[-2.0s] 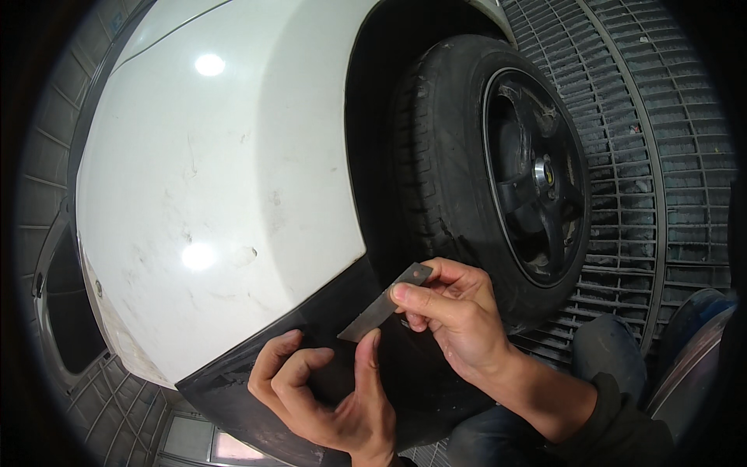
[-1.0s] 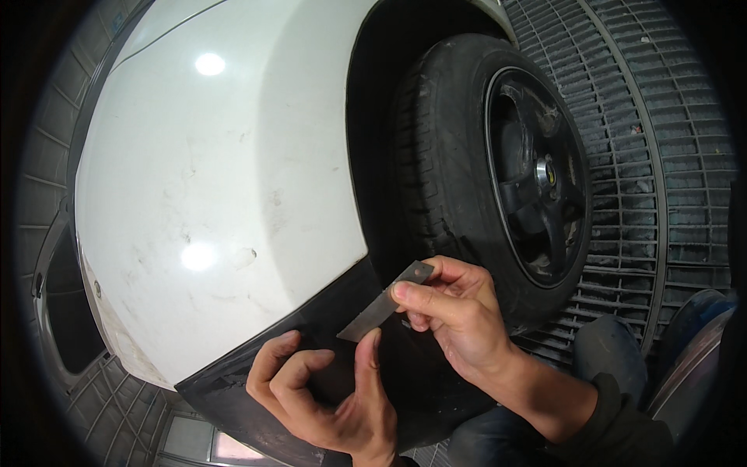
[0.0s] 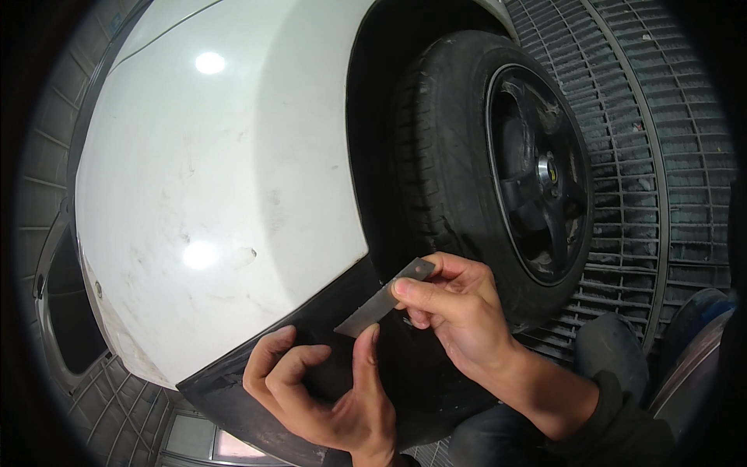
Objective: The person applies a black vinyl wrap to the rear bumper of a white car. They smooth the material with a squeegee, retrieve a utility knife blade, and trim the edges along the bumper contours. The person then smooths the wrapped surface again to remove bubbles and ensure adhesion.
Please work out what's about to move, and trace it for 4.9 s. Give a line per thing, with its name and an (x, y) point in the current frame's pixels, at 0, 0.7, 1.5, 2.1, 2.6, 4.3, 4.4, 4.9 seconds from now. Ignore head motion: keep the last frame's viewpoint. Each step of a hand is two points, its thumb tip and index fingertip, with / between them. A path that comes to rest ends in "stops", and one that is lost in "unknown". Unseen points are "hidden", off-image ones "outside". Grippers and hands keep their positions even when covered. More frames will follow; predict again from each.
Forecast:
steel utility knife blade: (384, 298) (379, 285) (381, 292) (385, 291) (383, 288) (377, 273) stops
left hand: (370, 327)/(322, 352) (367, 317)/(315, 342) (364, 324)/(315, 348) (365, 326)/(315, 346) (363, 322)/(315, 344) (359, 307)/(308, 332) (363, 307)/(310, 331) (362, 302)/(309, 326)
right hand: (396, 279)/(398, 285) (391, 267)/(393, 274) (395, 276)/(397, 282) (398, 274)/(400, 281) (396, 269)/(396, 275) (390, 256)/(391, 261) (390, 255)/(391, 260) (388, 249)/(389, 255)

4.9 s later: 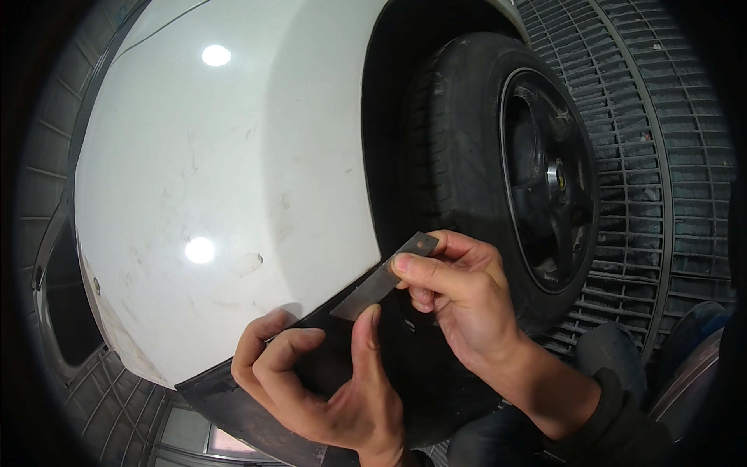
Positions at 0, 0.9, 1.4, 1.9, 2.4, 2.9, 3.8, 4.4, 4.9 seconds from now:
steel utility knife blade: (384, 277) (382, 274) (478, 268) (500, 273) (630, 268) (445, 271) (420, 254) (417, 257) (412, 257)
left hand: (369, 310)/(315, 335) (371, 305)/(316, 333) (396, 302)/(348, 305) (389, 263)/(382, 256) (535, 369)/(527, 357) (464, 402)/(456, 393) (441, 395)/(437, 395) (440, 395)/(435, 394) unknown
right hand: (397, 257)/(398, 263) (396, 253)/(397, 259) (494, 246)/(499, 249) (521, 249)/(524, 251) (640, 237)/(636, 236) (445, 273)/(448, 269) (416, 259)/(412, 254) (415, 260)/(408, 257) (411, 260)/(403, 255)

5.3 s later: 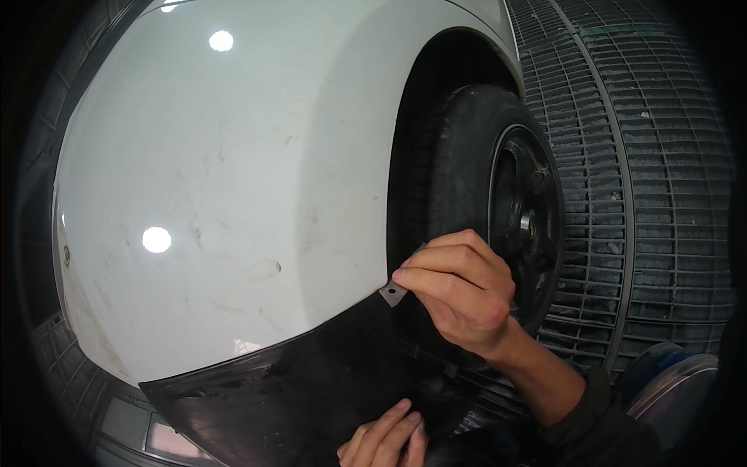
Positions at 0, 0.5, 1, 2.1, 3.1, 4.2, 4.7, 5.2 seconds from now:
steel utility knife blade: (404, 278) (491, 273) (509, 338) (545, 351) (536, 368) (392, 300) (389, 305) (387, 298)
left hand: (411, 413)/(411, 411) (412, 414)/(411, 412) (401, 381)/(374, 334) (458, 435)/(467, 404) (425, 377)/(391, 318) (429, 426)/(410, 384) unknown
right hand: (406, 274)/(401, 271) (483, 272)/(492, 261) (508, 333)/(511, 322) (548, 345)/(546, 328) (540, 361)/(538, 350) (385, 299)/(383, 280) (386, 306)/(388, 294) (385, 299)/(387, 287)

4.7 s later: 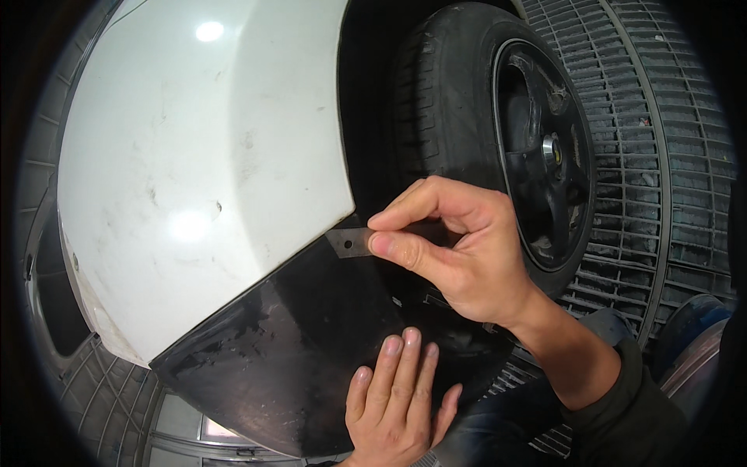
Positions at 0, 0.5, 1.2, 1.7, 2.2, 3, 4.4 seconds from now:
steel utility knife blade: (378, 243) (373, 235) (373, 240) (373, 240) (375, 247) (377, 254) (383, 260)
right hand: (374, 245)/(375, 230) (371, 236)/(370, 221) (370, 238)/(371, 225) (374, 240)/(373, 226) (375, 249)/(374, 236) (376, 256)/(378, 242) (381, 264)/(383, 252)

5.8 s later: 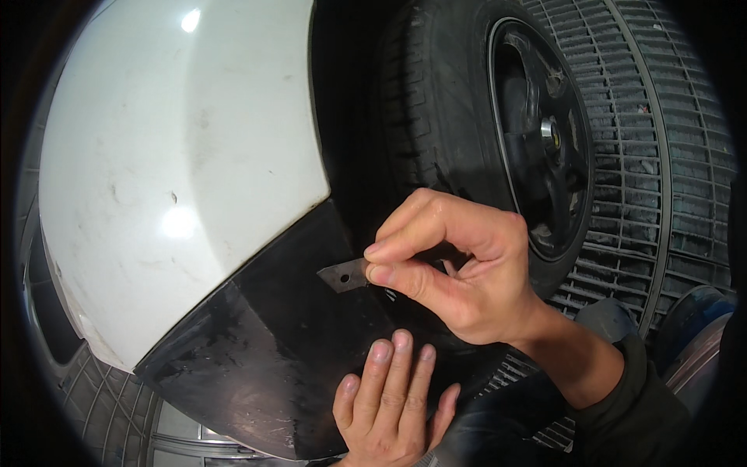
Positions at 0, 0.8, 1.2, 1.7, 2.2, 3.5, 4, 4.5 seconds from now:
steel utility knife blade: (371, 271) (372, 279) (487, 222) (544, 248) (569, 241) hidden hidden hidden
right hand: (374, 270)/(374, 260) (376, 279)/(378, 271) (498, 223)/(492, 202) (548, 247)/(547, 223) (577, 240)/(572, 205) unknown

